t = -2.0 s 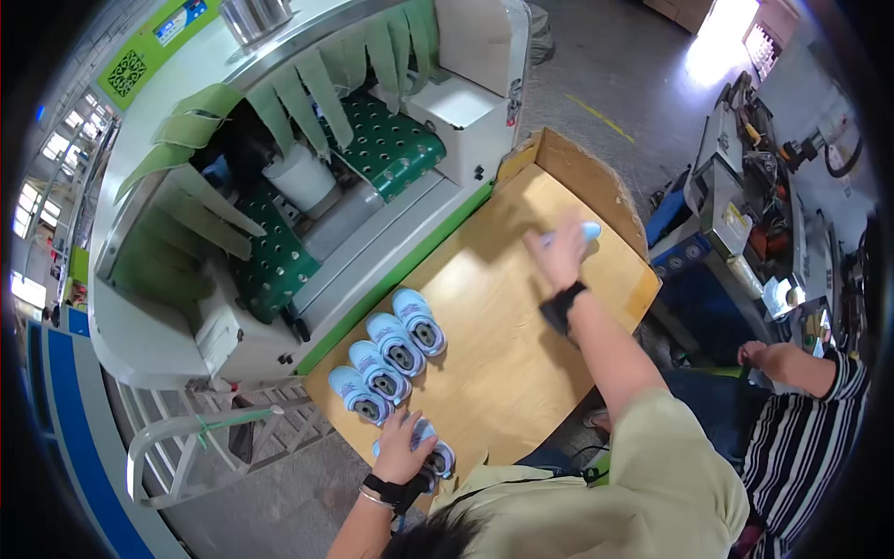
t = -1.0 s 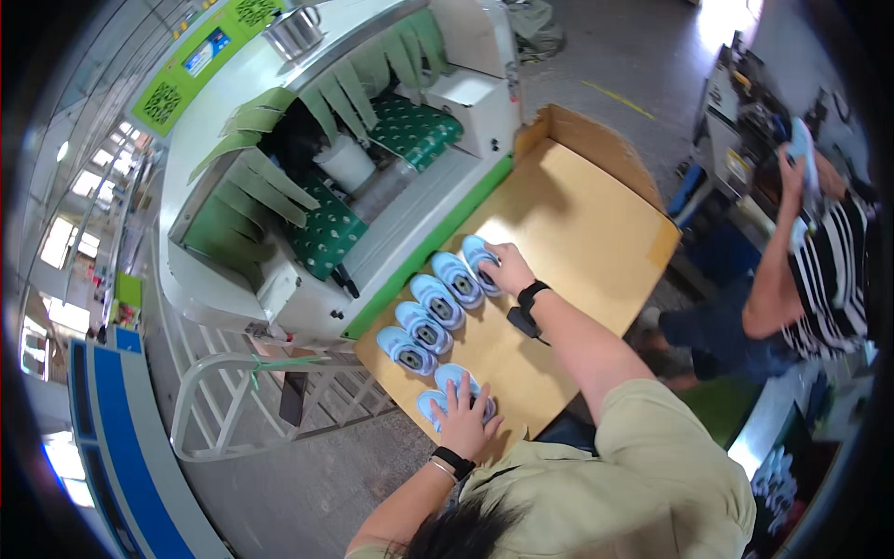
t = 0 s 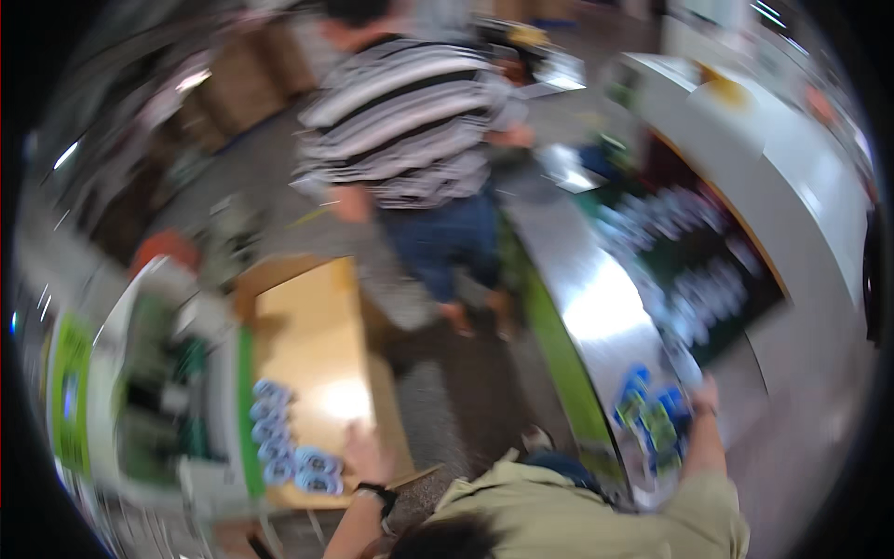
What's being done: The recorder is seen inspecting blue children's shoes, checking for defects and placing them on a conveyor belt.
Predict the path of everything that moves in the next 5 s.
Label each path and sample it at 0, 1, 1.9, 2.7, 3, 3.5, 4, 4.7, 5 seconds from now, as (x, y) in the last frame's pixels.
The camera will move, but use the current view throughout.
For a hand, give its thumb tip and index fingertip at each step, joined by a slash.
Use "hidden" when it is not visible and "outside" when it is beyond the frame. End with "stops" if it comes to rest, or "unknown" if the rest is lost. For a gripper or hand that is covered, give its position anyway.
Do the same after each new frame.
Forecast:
light blue child's sneaker: (683, 363) (465, 413) (428, 456) (425, 457) (424, 455) (421, 449) (416, 439) (388, 451) (370, 466)
left hand: (387, 447)/(376, 428) (460, 402)/(454, 389) (406, 447)/(421, 447) (408, 456)/(420, 450) (410, 454)/(419, 445) (407, 451)/(417, 440) (407, 438)/(417, 426) (392, 465)/(371, 459) (374, 488)/(363, 479)
right hand: (690, 386)/(704, 374) (453, 398)/(444, 390) (430, 461)/(429, 448) (422, 465)/(424, 448) (418, 465)/(419, 445) (431, 461)/(415, 438) (437, 447)/(402, 434) (415, 437)/(375, 449) (381, 461)/(348, 451)

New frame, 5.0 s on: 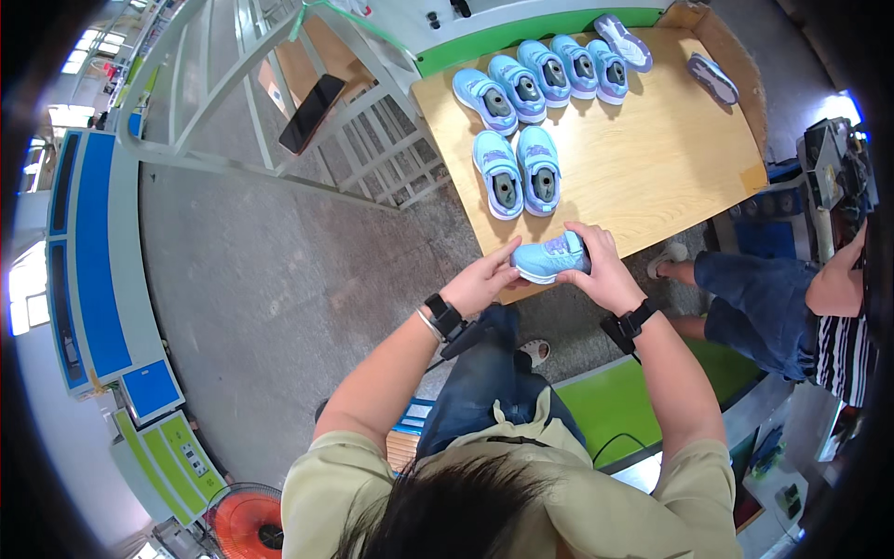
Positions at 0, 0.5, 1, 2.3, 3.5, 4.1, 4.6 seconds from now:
light blue child's sneaker: (550, 257) (547, 254) (556, 244) (597, 250) (552, 264) (595, 235) (661, 155)
left hand: (518, 268)/(519, 236) (514, 260)/(521, 248) (539, 266)/(535, 238) (549, 247)/(580, 199) (529, 255)/(536, 243) (573, 210)/(568, 204) (609, 81)/(606, 67)
right hand: (563, 276)/(569, 224) (560, 275)/(570, 225) (549, 271)/(560, 222) (643, 256)/(609, 217) (565, 262)/(561, 251) (591, 266)/(607, 229) (652, 187)/(671, 168)

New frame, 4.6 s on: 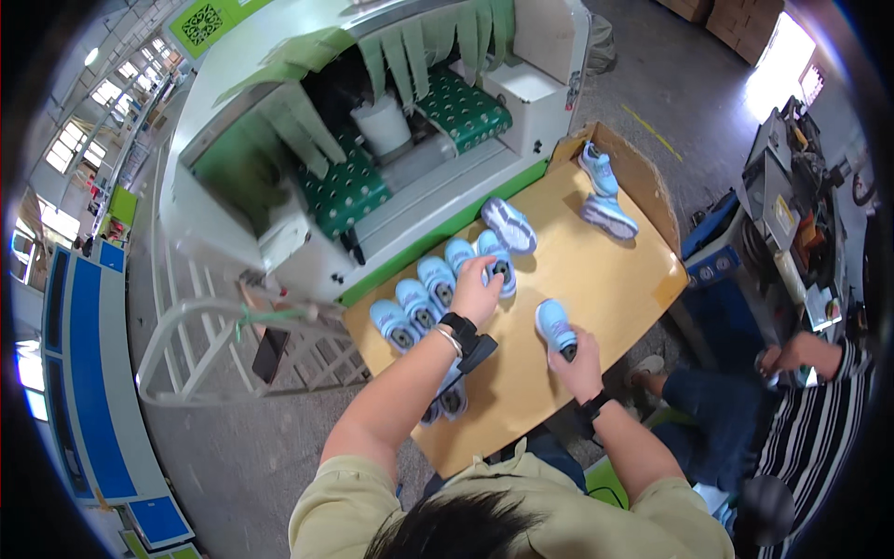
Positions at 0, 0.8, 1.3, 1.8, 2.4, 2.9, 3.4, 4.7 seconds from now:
light blue child's sneaker: (496, 264) (502, 253) (502, 359) (388, 213) (333, 132) stops
light blue child's sneaker: (556, 328) (543, 323) (543, 323) (519, 191) (445, 78) (445, 78) (445, 78) hidden
light blue child's sneaker: (508, 225) (508, 225) (508, 225) (508, 225) (508, 225) (372, 223) (343, 176) (324, 145)
light blue child's sneaker: hidden (552, 199) (552, 199) (556, 198) (561, 197) (499, 254) (476, 135) (442, 75)
light blue child's sneaker: hidden hidden hidden hidden hidden hidden (565, 175) (507, 349)
left hand: (497, 278)/(494, 261) (490, 259)/(492, 258) (519, 389)/(482, 341) (397, 242)/(368, 209) (428, 291)/(420, 260) (395, 233)/(352, 207) (348, 167)/(313, 160) (499, 374)/(488, 340)
right hand: (556, 353)/(572, 328) (546, 299)/(560, 264) (530, 374)/(530, 339) (537, 208)/(538, 174) (554, 228)/(567, 190) (507, 278)/(508, 243) (491, 183)/(504, 129) (473, 285)/(477, 261)

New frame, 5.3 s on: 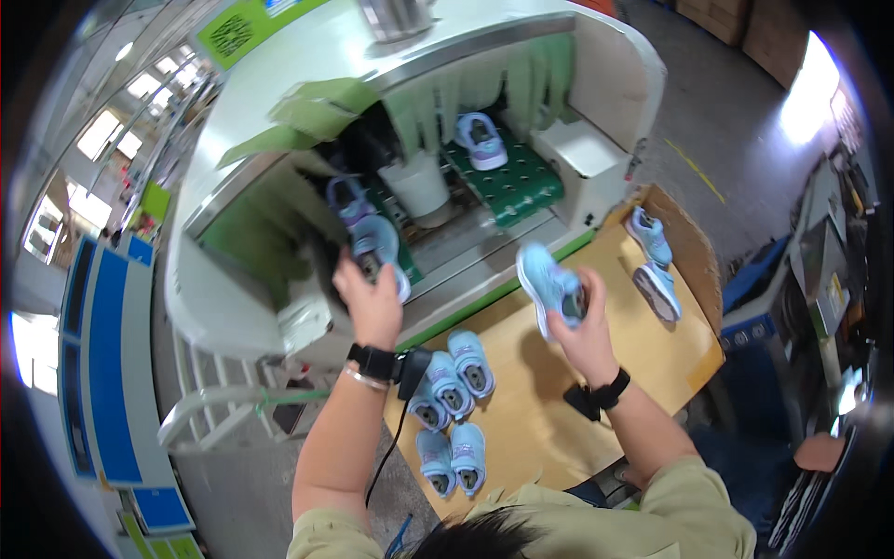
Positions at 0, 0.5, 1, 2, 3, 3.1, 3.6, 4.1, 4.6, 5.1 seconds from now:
light blue child's sneaker: (379, 256) (372, 227) (372, 227) (372, 227) (372, 227) (372, 227) hidden hidden hidden hidden
light blue child's sneaker: (550, 289) (500, 172) (500, 172) (500, 172) (500, 172) (500, 172) (500, 172) (500, 172) hidden hidden
light blue child's sneaker: (657, 292) (651, 282) (548, 434) (552, 362) (500, 453) stops
light blue child's sneaker: (648, 236) (648, 236) (648, 236) (648, 236) (530, 380) (521, 382) (357, 224) (350, 221) stops
light blue child's sneaker: hidden hidden hidden hidden (562, 402) (562, 402) (556, 369) (469, 151) stops
light blue child's sneaker: hidden hidden hidden hidden hidden hidden hidden (587, 278) (565, 384) (527, 383)
left hand: (385, 266)/(344, 249) (383, 369)/(367, 339) (436, 448)/(427, 427) (472, 455)/(457, 427) (530, 408)/(517, 353) (529, 407)/(513, 352) (363, 223)/(334, 213) (419, 428)/(413, 408) (461, 439)/(457, 416) (530, 395)/(510, 370)
right hand: (550, 313)/(569, 274) (639, 269)/(663, 248) (582, 437)/(574, 414) (577, 357)/(566, 337) (558, 387)/(555, 343) (552, 387)/(552, 344) (554, 393)/(575, 350) (503, 217)/(509, 181) (596, 372)/(577, 351) (559, 412)/(571, 383)

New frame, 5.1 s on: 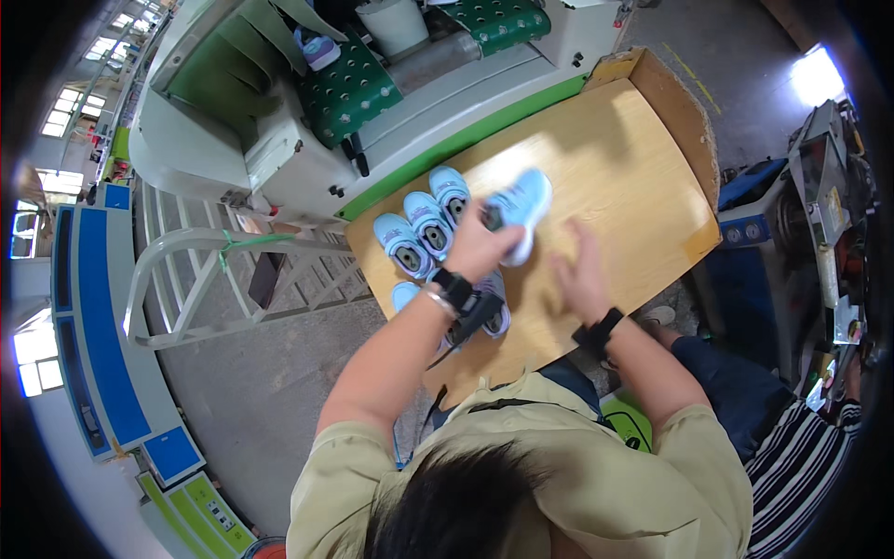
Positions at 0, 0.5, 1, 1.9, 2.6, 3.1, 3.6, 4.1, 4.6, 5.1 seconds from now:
light blue child's sneaker: (493, 303) (531, 155) outside outside hidden hidden hidden hidden hidden hidden
light blue child's sneaker: (517, 212) (332, 67) (329, 62) (329, 62) hidden hidden hidden hidden hidden hidden
light blue child's sneaker: hidden hidden hidden (616, 529) (616, 529) (622, 519) (554, 448) (517, 405) stops
left hand: (520, 230)/(497, 207) (354, 82)/(315, 71) (438, 277)/(426, 245) (470, 384)/(489, 370) (543, 458)/(564, 451) (506, 452)/(519, 437) (565, 452)/(571, 425) (520, 387)/(521, 391) (519, 389)/(521, 394) (519, 383)/(535, 386)
right hand: (552, 261)/(564, 229) (547, 189)/(561, 143) (500, 84)/(511, 40) (528, 465)/(536, 460) (576, 544)/(576, 540) (622, 532)/(619, 535) (573, 450)/(577, 433) (509, 425)/(530, 396) stops

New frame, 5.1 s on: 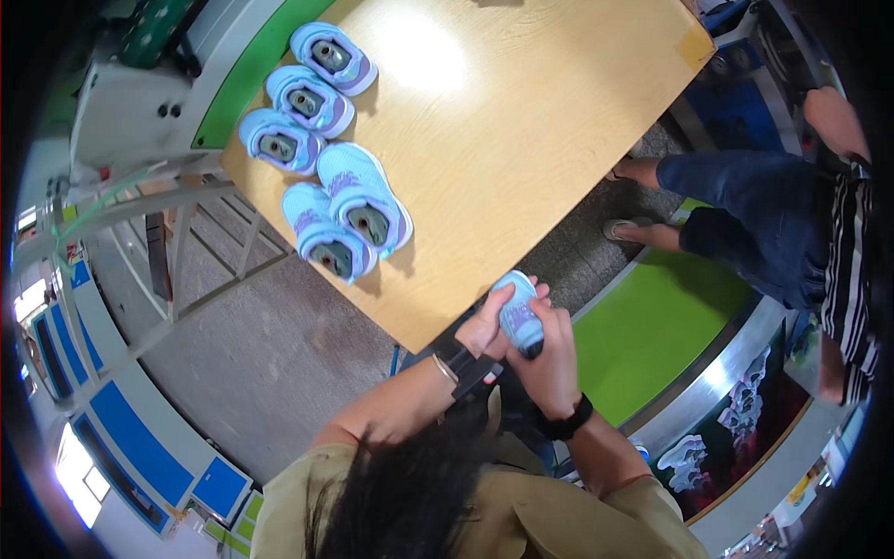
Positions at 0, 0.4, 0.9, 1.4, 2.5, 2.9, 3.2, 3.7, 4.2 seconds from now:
light blue child's sneaker: (518, 313) (509, 320) (511, 319) (523, 301) (505, 305) (581, 267) (562, 265) (568, 272) (566, 273)
left hand: (511, 281)/(535, 280) (505, 287)/(510, 287) (500, 285)/(517, 285) (513, 287)/(527, 284) (474, 348)/(465, 303) (555, 298)/(548, 275) (535, 291)/(533, 267) (532, 296)/(540, 278) (531, 299)/(546, 280)
right hand: (517, 349)/(535, 306) (503, 343)/(524, 302) (502, 349)/(529, 310) (525, 341)/(528, 299) (530, 338)/(540, 291) (612, 259)/(593, 246) (592, 246)/(581, 237) (571, 246)/(592, 228) (555, 266)/(598, 229)

